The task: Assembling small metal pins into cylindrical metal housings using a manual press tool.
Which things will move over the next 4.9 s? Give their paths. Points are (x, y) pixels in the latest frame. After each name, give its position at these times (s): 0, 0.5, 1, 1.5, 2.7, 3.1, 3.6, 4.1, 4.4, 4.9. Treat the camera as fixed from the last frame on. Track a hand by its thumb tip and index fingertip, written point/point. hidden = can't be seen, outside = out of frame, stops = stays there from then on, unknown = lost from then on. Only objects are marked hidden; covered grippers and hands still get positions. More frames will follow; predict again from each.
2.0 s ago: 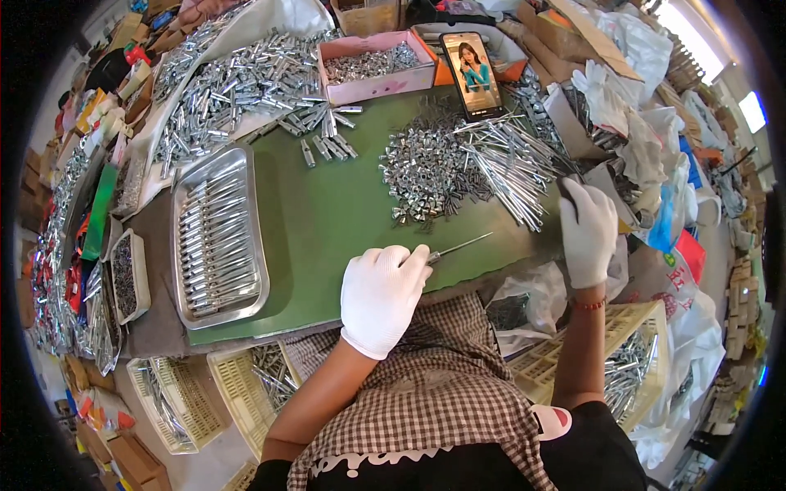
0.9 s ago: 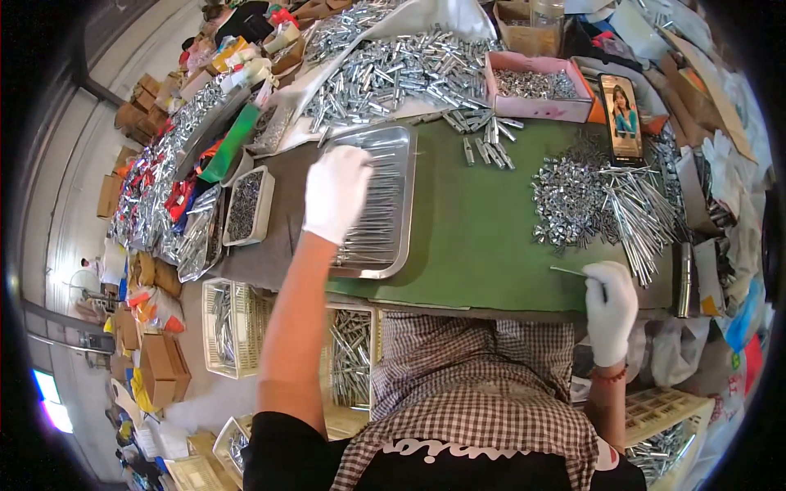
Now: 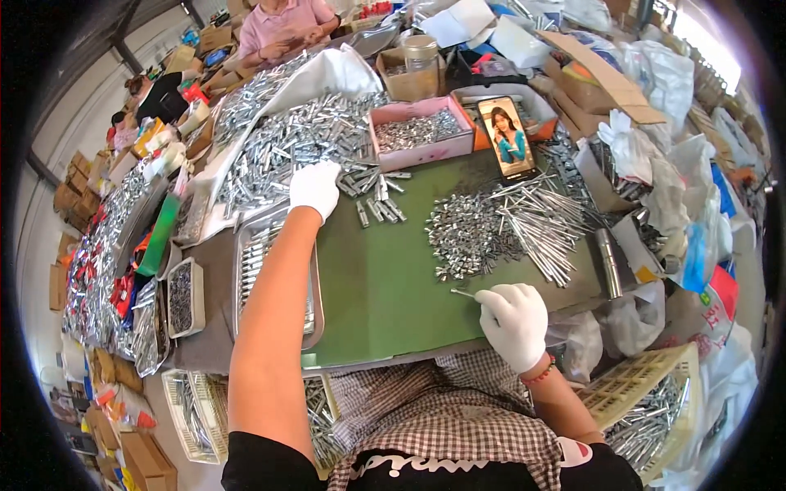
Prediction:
thick steel cylinder tool: (609, 263) (609, 263) (609, 263) (609, 263) (609, 263) (609, 263) (609, 263) (518, 298) (495, 316) (602, 259)
thin metal rod: (464, 293) (474, 306) (481, 312) (481, 309) (490, 303) (492, 302) (494, 299) (491, 302) (507, 293) (492, 297)
cylindrical metal housing: hidden (452, 312) (458, 316) (460, 314) (467, 314) (465, 314) (465, 314) (468, 313) (470, 311) (461, 315)
left hand: (332, 179)/(337, 172) (437, 319)/(444, 313) (447, 328)/(450, 314) (448, 325)/(451, 314) (457, 327)/(459, 316) stops
right hand: (489, 305)/(481, 299) (501, 310)/(491, 302) (502, 310)/(499, 306) (498, 308)/(495, 303) (503, 290)/(491, 282) (475, 309)/(467, 301) (523, 296)/(528, 295) (520, 328)/(519, 286) (492, 350)/(493, 304) (603, 265)/(616, 249)

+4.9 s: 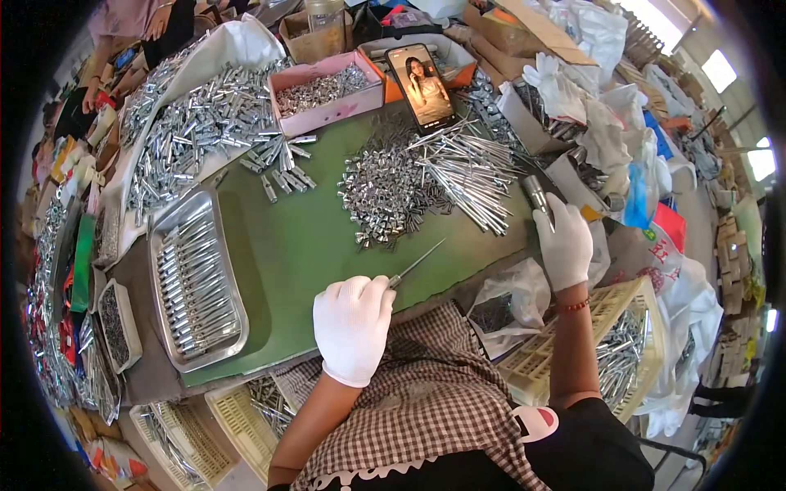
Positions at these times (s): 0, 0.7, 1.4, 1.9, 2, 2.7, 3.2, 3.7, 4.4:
thin metal rod: (424, 258) (421, 258) (423, 257) (422, 256) (423, 256) (424, 256) (420, 278) (197, 219) hidden
thin metal rod: hidden hidden hidden hidden hidden hidden hidden (447, 227) (427, 227)
left hand: (389, 295)/(385, 284) (387, 296)/(384, 284) (388, 294)/(384, 283) (388, 292)/(386, 281) (389, 292)/(386, 281) (390, 295)/(387, 276) (380, 291)/(375, 288) (171, 236)/(173, 230) (268, 216)/(269, 214)
right hand: (541, 209)/(552, 191) (516, 154)/(517, 153) (465, 117)/(479, 113) (469, 118)/(478, 113) (475, 117)/(485, 112) (473, 182)/(474, 178) (453, 236)/(455, 228) (446, 235)/(450, 228) (436, 242)/(436, 231)

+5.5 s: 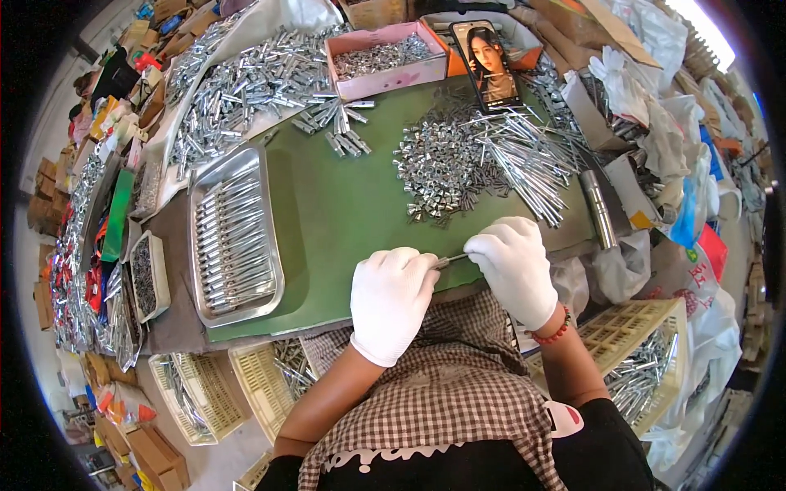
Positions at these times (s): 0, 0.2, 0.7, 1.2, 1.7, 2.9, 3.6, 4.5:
thick steel cylinder tool: (598, 210) (598, 210) (598, 210) (598, 210) (598, 210) (473, 275) (469, 269) (603, 212)
thin metal rod: (458, 257) (458, 257) (485, 248) (469, 255) hidden (489, 233) (490, 231) hidden
left hand: (433, 273)/(431, 263) (435, 275)/(434, 264) (441, 276)/(442, 266) (443, 275)/(442, 266) (441, 275)/(434, 273) (442, 274)/(437, 268) (441, 271)/(436, 265) (371, 267)/(367, 261)
right hand: (475, 255)/(472, 252) (478, 247)/(474, 243) (507, 208)/(508, 205) (467, 254)/(459, 250) (465, 271)/(456, 260) (480, 301)/(485, 246) (475, 307)/(481, 253) (576, 136)/(576, 138)

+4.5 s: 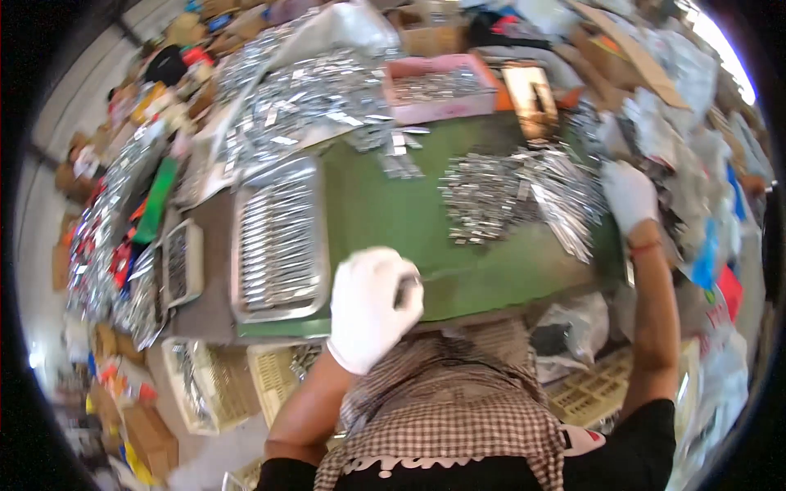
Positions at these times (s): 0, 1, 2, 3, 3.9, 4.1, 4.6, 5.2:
thin metal rod: hidden (509, 263) (498, 275) (498, 283) (514, 277) (512, 278) hidden hidden
left hand: (413, 284)/(411, 278) (369, 172)/(380, 168) (458, 298)/(469, 285) (468, 296)/(469, 282) stops
right hand: (608, 174)/(608, 176) (525, 274)/(521, 264) (520, 280)/(514, 274) (516, 282)/(512, 277) (532, 211)/(532, 204) (526, 221)/(528, 219) (505, 283)/(495, 275) (492, 295)/(492, 284)

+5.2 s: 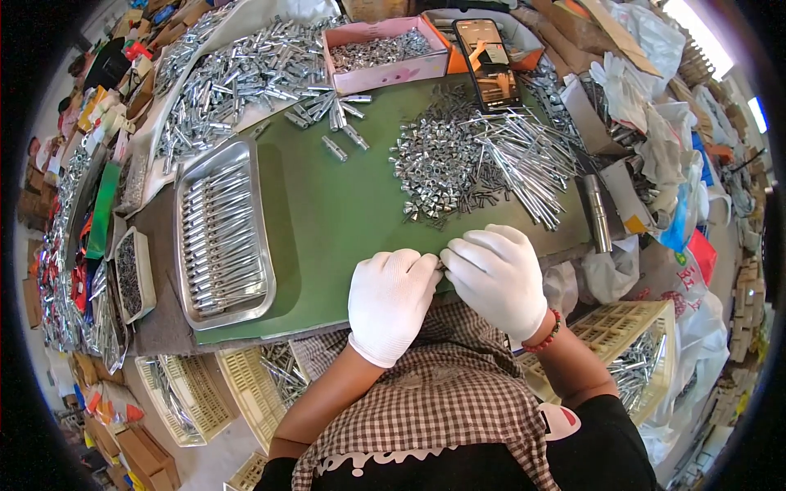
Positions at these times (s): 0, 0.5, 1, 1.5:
thick steel cylinder tool: (597, 212) (592, 203) (465, 275) (555, 219)
right hand: (455, 272)/(454, 260) (588, 218)/(602, 188) (473, 304)/(474, 250) (543, 250)/(564, 212)

